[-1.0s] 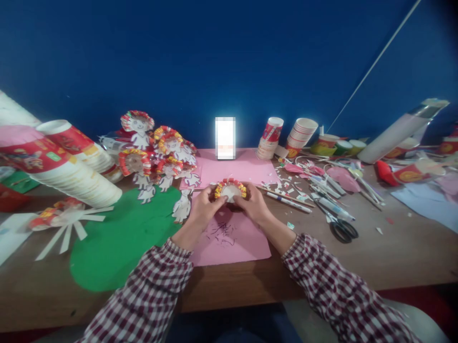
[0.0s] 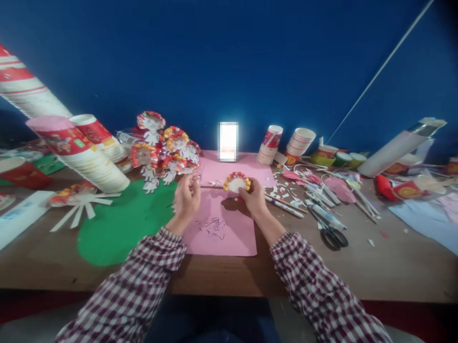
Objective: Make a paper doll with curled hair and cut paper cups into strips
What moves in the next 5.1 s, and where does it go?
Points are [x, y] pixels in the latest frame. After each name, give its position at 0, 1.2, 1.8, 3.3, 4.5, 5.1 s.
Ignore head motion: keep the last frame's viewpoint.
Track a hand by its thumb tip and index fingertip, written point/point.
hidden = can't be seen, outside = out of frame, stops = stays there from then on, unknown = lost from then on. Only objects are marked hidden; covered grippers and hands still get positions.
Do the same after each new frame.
white paper doll body cutout: [175, 202] [175, 202] [181, 201] [167, 179] hidden [162, 198]
left hand: [199, 181]/[198, 174] [170, 199]/[169, 201] [179, 197]/[166, 206] [158, 181]/[156, 182] unknown

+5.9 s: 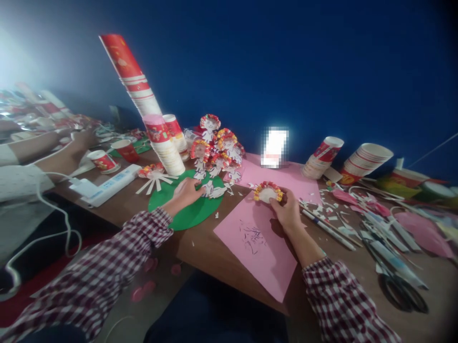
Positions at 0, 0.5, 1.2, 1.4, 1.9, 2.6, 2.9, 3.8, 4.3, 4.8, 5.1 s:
paper doll head with curled red and yellow hair: [268, 193] [268, 194] [269, 194] [263, 190] [256, 177] [283, 213] [288, 217] [258, 190] [239, 182] stops
white paper doll body cutout: [208, 189] [208, 191] [200, 193] [191, 199] [178, 209] [197, 213] [202, 215] [228, 228] [231, 232] [231, 230] [241, 228]
pink paper sheet with scribbles: [258, 241] [258, 241] [258, 241] [258, 241] [258, 241] [258, 241] [258, 241] [258, 241] [258, 241] [249, 230] [264, 241]
left hand: [204, 188]/[202, 185] [205, 189]/[203, 185] [202, 190]/[201, 187] [194, 197]/[193, 195] [181, 206]/[183, 199] [200, 210]/[203, 204] [205, 213]/[207, 205] [232, 227]/[233, 216] [231, 231]/[236, 222] [231, 227]/[236, 218] [243, 224]/[248, 216]
right hand: [270, 197]/[276, 188] [270, 198]/[276, 188] [270, 198]/[277, 188] [264, 194]/[271, 185] [255, 180]/[262, 172] [285, 217]/[292, 207] [293, 222]/[299, 211] [264, 192]/[269, 185] [245, 193]/[249, 178] [248, 232]/[245, 219] [267, 242]/[257, 229]

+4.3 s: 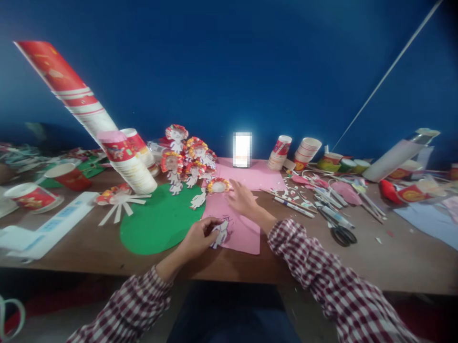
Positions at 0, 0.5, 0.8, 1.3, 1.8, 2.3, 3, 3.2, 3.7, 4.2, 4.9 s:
white paper doll body cutout: [220, 233] [221, 231] [229, 227] [237, 213] [239, 205] hidden hidden hidden hidden [232, 209] [234, 210]
pink paper sheet with scribbles: [233, 226] [236, 227] [251, 233] [257, 228] stops
left hand: [220, 232]/[223, 223] [220, 229]/[222, 220] [230, 222]/[232, 215] [235, 207]/[237, 198] [243, 200]/[240, 194] [246, 205]/[245, 204] [240, 203]/[240, 205] [239, 204]/[241, 201] [235, 197]/[238, 195] [223, 188]/[228, 186] [226, 191]/[231, 189]
right hand: [226, 195]/[226, 180] [236, 228]/[231, 218] [253, 232]/[243, 223] [260, 229]/[252, 221] [271, 233]/[263, 220] [254, 223]/[246, 214] [245, 203]/[239, 198] [233, 190]/[230, 183] [232, 183]/[230, 178] [246, 207]/[243, 200] [242, 213]/[238, 216]

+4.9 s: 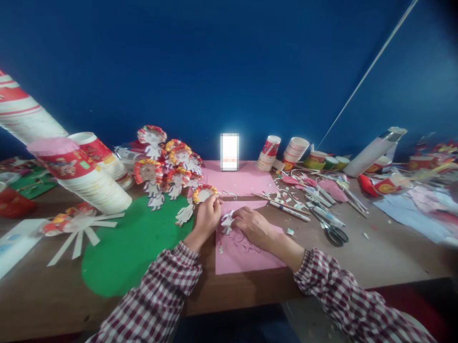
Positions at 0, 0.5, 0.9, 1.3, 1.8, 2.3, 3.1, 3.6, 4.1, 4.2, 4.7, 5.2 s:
red paper cup with white base: [271, 147] [271, 147] [271, 147] [271, 147] [271, 147] [271, 147] [271, 147] [270, 145] [271, 142] [272, 142] [273, 139] [276, 133]
left hand: [218, 201]/[223, 198] [219, 206]/[222, 202] [215, 205]/[221, 205] [215, 206]/[219, 205] [213, 206]/[221, 199] [213, 206]/[219, 206] [225, 201]/[225, 192] stops
right hand: [238, 225]/[233, 228] [253, 232]/[245, 230] [248, 231]/[243, 231] [236, 231]/[231, 232] [236, 232]/[232, 232] [244, 229]/[239, 229] [274, 147]/[283, 140] [267, 139]/[278, 130] [268, 135]/[276, 126] [270, 134]/[278, 127] [270, 133]/[279, 125] [274, 128]/[283, 122]

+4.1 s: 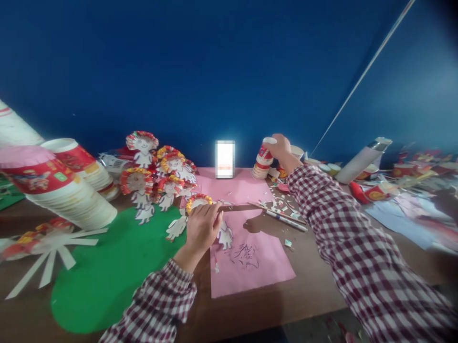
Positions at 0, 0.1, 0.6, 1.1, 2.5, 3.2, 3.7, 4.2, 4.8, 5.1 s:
red paper cup with white base: [267, 150] [267, 150] [269, 147] [272, 141] [251, 181] [248, 208] [249, 211] [247, 215] stops
red paper cup with pink base: hidden hidden hidden [266, 151] [222, 200] [226, 197] [226, 198] [234, 198] [277, 142] [265, 155]
left hand: [220, 213]/[222, 204] [220, 214]/[222, 204] [220, 214]/[222, 204] [220, 214]/[222, 204] [223, 210]/[221, 214] [219, 209]/[220, 207] [219, 209]/[218, 207] [221, 212]/[222, 210] [222, 213]/[222, 213] [225, 216]/[225, 213]
right hand: [264, 143]/[271, 134] [265, 142]/[273, 135] [266, 141]/[274, 133] [269, 136]/[278, 130] [258, 168]/[254, 171] [246, 206]/[247, 189] [246, 210]/[248, 193] [234, 212]/[233, 189] [272, 146]/[281, 143] [262, 158]/[269, 155]

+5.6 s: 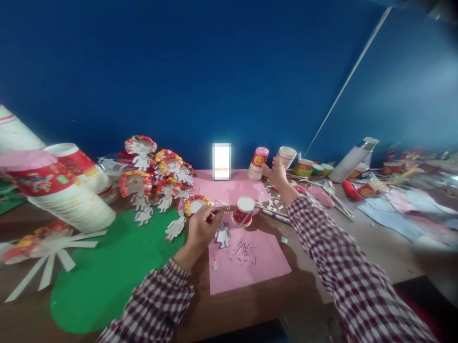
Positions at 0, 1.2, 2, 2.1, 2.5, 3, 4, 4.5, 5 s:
red paper cup with white base: [243, 212] [228, 205] [225, 209] [225, 209] [225, 210] [223, 212] [237, 207] [240, 207] [234, 215]
left hand: [222, 215]/[223, 213] [215, 208]/[213, 205] [208, 208]/[209, 208] [207, 207]/[208, 208] [201, 206]/[205, 212] [208, 208]/[207, 214] [231, 221]/[225, 226] [232, 226]/[235, 229] [223, 222]/[223, 206]
right hand: [262, 165]/[272, 158] [230, 215]/[232, 201] [227, 221]/[230, 204] [226, 222]/[229, 204] [228, 220]/[230, 202] [225, 223]/[228, 203] [237, 209]/[238, 200] [241, 202]/[239, 204] [236, 214]/[233, 203]

